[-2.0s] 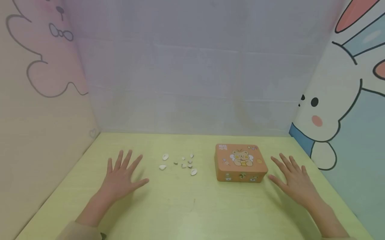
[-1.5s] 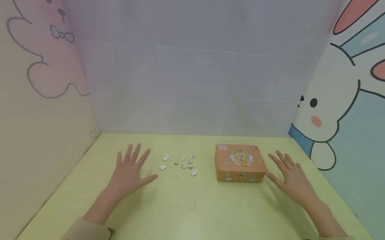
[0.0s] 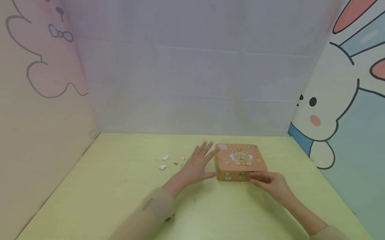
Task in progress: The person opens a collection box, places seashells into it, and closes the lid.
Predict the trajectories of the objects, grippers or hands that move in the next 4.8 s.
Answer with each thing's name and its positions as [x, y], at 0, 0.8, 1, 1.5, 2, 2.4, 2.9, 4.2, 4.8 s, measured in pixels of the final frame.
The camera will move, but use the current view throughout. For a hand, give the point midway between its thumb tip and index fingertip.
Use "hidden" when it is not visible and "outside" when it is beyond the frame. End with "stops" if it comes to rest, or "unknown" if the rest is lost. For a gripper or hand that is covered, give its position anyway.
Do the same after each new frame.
right hand: [249, 178] [244, 181] [244, 180] [244, 180] [244, 179] [245, 177] [245, 169] [269, 151] [267, 142]

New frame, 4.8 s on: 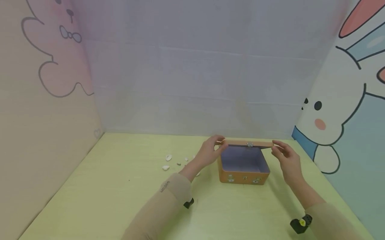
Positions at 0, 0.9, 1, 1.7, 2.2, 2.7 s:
left hand: [225, 142] [219, 144] [219, 148] [222, 160] stops
right hand: [272, 144] [269, 137] [269, 137] [269, 133] [267, 129] [265, 128]

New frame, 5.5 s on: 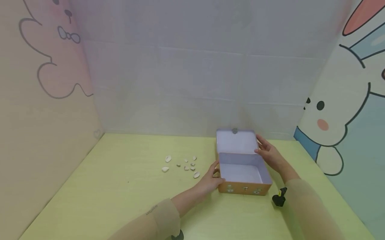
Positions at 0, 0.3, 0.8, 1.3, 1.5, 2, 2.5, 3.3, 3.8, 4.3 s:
left hand: [221, 170] [221, 170] [221, 170] [221, 170] [221, 170] [221, 169] [221, 169] [202, 165] [181, 162] [167, 165]
right hand: [254, 143] [254, 144] [253, 145] [256, 147] [256, 148] [256, 153] [257, 158] stops

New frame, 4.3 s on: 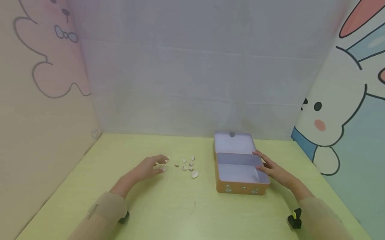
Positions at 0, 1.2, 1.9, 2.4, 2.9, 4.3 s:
white pointed seashell: [164, 169] [164, 169] [169, 164] [179, 157] [196, 159] [225, 161]
left hand: [165, 165] [164, 170] [170, 165] [179, 158] [197, 159] [225, 162]

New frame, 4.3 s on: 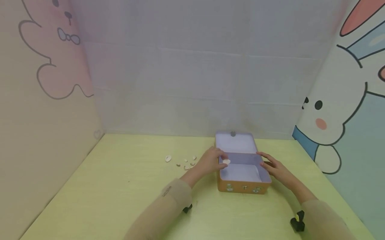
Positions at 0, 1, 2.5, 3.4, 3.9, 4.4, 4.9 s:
white pointed seashell: [226, 161] [222, 170] stops
white oval cowrie shell: [196, 176] [196, 176] [196, 176] [196, 174] [197, 173] [199, 168] [208, 162]
left hand: [226, 163] [217, 157] [197, 172] [196, 175] [197, 175] [199, 169] [208, 163]

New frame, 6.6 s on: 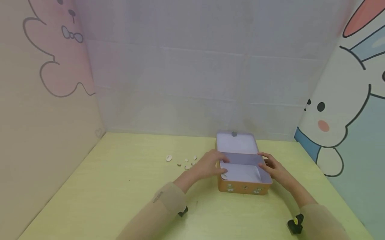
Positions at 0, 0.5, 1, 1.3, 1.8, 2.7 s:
left hand: [227, 167] [215, 163] [198, 160] [192, 160] [187, 165] [187, 168]

